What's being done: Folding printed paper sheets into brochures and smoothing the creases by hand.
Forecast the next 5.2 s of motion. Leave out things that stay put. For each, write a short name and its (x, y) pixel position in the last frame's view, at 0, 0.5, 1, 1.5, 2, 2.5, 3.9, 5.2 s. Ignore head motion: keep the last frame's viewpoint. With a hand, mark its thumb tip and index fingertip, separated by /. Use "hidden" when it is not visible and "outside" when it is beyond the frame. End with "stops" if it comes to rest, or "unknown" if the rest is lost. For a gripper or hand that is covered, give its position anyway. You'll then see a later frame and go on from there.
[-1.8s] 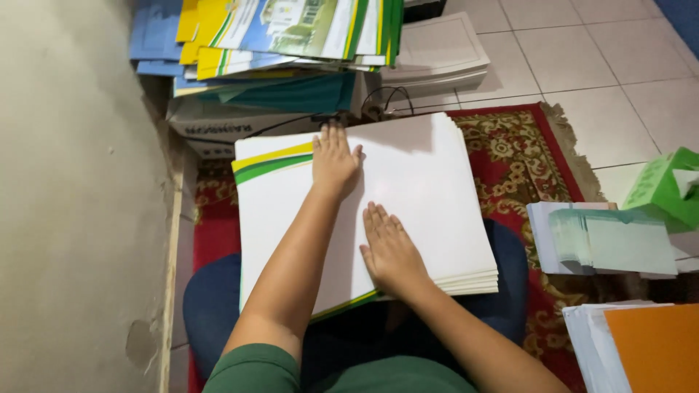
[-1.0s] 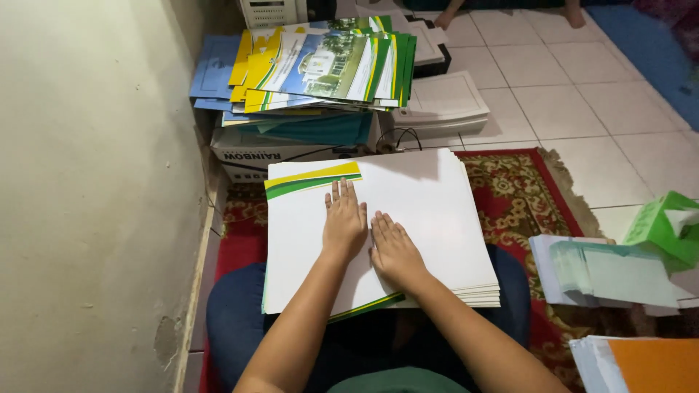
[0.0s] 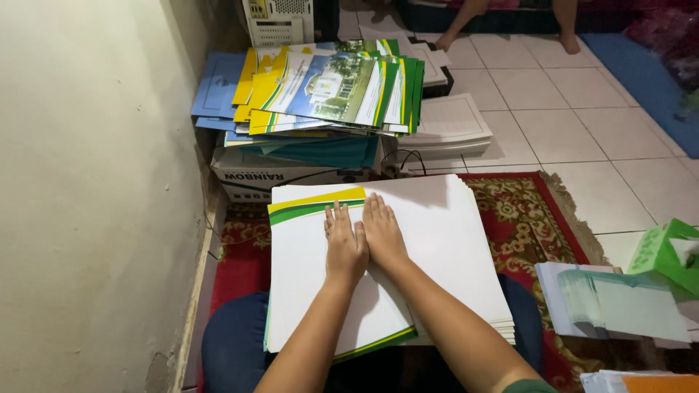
left hand: (359, 225)/(345, 206) (382, 229)/(377, 206) (375, 206)/(366, 186) (359, 242)/(351, 215) (359, 242)/(351, 211) (357, 242)/(348, 212) (372, 208)/(366, 187) (369, 221)/(352, 202)
right hand: (358, 225)/(367, 199) (381, 265)/(386, 239) (378, 260)/(383, 233) (374, 266)/(379, 236) (354, 212)/(360, 189) (360, 217)/(361, 193) (377, 273)/(378, 242) (381, 278)/(384, 247)

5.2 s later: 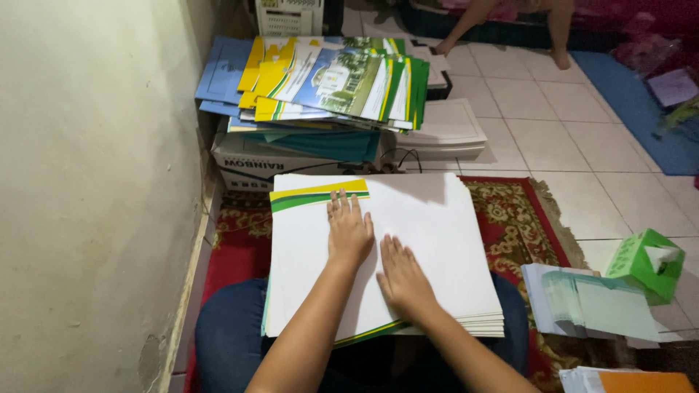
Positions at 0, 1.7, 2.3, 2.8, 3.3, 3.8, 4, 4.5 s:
printed brochure sheet with yellow-green bands: (330, 260) (376, 212) (345, 74) (346, 87) stops
printed brochure sheet with yellow-green bands: (424, 240) (424, 240) (424, 240) (424, 240) (424, 240) (424, 240) (424, 240) (371, 232)
left hand: (368, 214)/(352, 196) (362, 217)/(354, 185) (362, 233)/(342, 209) (385, 254)/(389, 226) (388, 238)/(379, 209) (308, 250)/(270, 233) (308, 249)/(268, 235) (272, 240)/(273, 237)
right hand: (378, 271)/(383, 240) (436, 228)/(435, 233) (364, 100)/(365, 92) (389, 253)/(375, 226) (405, 250)/(403, 219) (433, 259)/(435, 241) (419, 263)/(423, 246) (466, 250)/(469, 234)

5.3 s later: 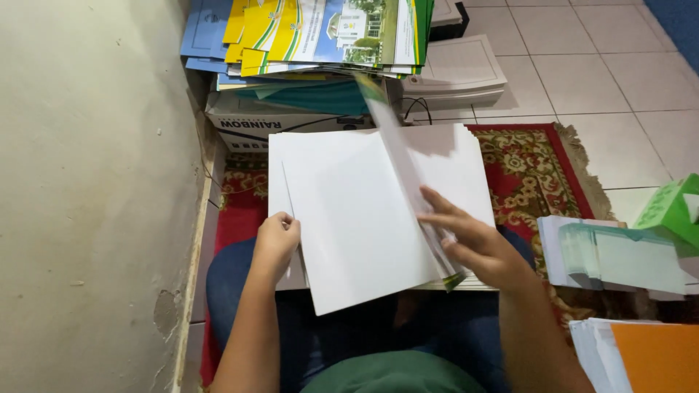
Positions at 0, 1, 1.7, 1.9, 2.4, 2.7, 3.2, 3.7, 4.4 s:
printed brochure sheet with yellow-green bands: (388, 213) (344, 219) (354, 220) stops
left hand: (294, 226)/(298, 230) (374, 178)/(376, 154) (377, 170)/(373, 143) (376, 164)/(358, 142) (378, 163)/(359, 145) (386, 168)/(357, 143) (389, 168)/(358, 138) (366, 177)/(359, 146) (363, 175)/(358, 148)
right hand: (451, 235)/(426, 211) (390, 222)/(394, 193) (381, 192)/(378, 165) (364, 171)/(358, 145) (384, 209)/(382, 179) (379, 209)/(379, 179) (359, 164)/(354, 135) (400, 226)/(403, 196) (382, 202)/(385, 173)

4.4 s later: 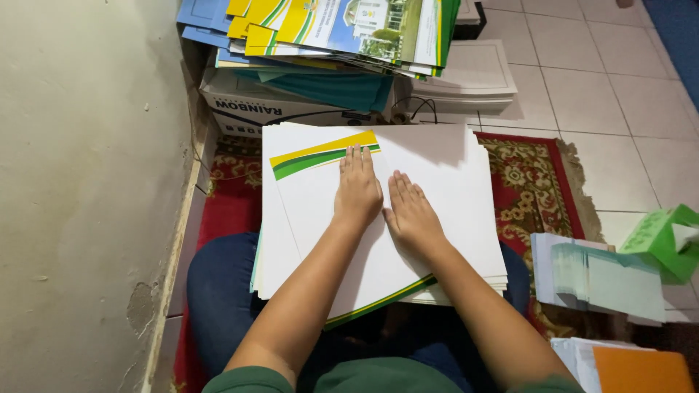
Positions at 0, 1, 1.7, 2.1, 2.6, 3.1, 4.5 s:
left hand: (368, 180)/(366, 150) (381, 169)/(361, 145) (387, 167)/(360, 148) (378, 163)/(358, 145) (386, 183)/(384, 158) (389, 154)/(375, 131) (377, 227)/(381, 200)
right hand: (386, 211)/(391, 180) (372, 170)/(367, 138) (380, 198)/(375, 165) (362, 157)/(358, 127) (396, 232)/(407, 202) (397, 239)/(408, 208) (413, 214)/(411, 215)

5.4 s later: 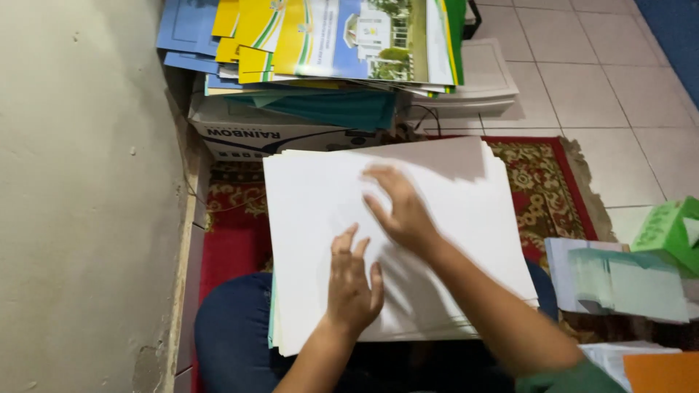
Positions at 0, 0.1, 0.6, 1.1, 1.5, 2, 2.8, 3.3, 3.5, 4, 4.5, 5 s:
printed brochure sheet with yellow-green bands: (393, 238) (393, 238) (393, 238) (393, 238) (393, 238) (406, 242) (398, 238) (350, 253) (346, 250) (345, 249) stops
left hand: (379, 267)/(371, 241) (388, 278)/(380, 250) (436, 279)/(436, 238) (414, 253)/(433, 237) (423, 271)/(408, 236) (424, 275)/(409, 239) (363, 257)/(384, 238) (364, 237)/(347, 212) (396, 223)/(390, 197) (388, 224)/(385, 195) (400, 218)/(380, 190) (404, 216)/(376, 186)
right hand: (371, 190)/(363, 175) (384, 234)/(361, 229) (438, 281)/(409, 226) (440, 311)/(428, 241) (493, 256)/(507, 235) (517, 263)/(526, 248) (431, 270)/(417, 232) (406, 268)/(407, 235) (405, 269)/(405, 234) (393, 236)/(392, 203) (395, 237)/(395, 203) (379, 188)/(383, 156)

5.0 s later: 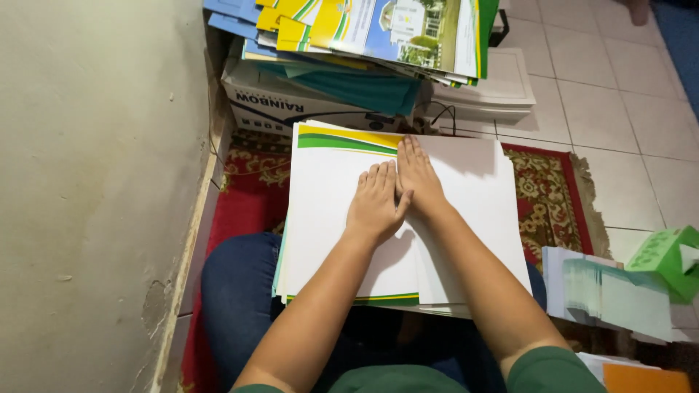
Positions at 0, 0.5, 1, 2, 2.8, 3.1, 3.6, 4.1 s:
left hand: (413, 193)/(391, 166) (415, 194)/(393, 168) (414, 197)/(393, 170) (408, 184)/(398, 194) (389, 190)/(387, 164) (403, 195)/(390, 164) (415, 171)/(409, 144) (403, 176)/(392, 146)
right hand: (393, 171)/(401, 143) (392, 172)/(399, 145) (393, 182)/(399, 152) (391, 182)/(403, 152) (396, 168)/(400, 138) (397, 222)/(406, 186) (396, 257)/(405, 223) (400, 242)/(407, 210)

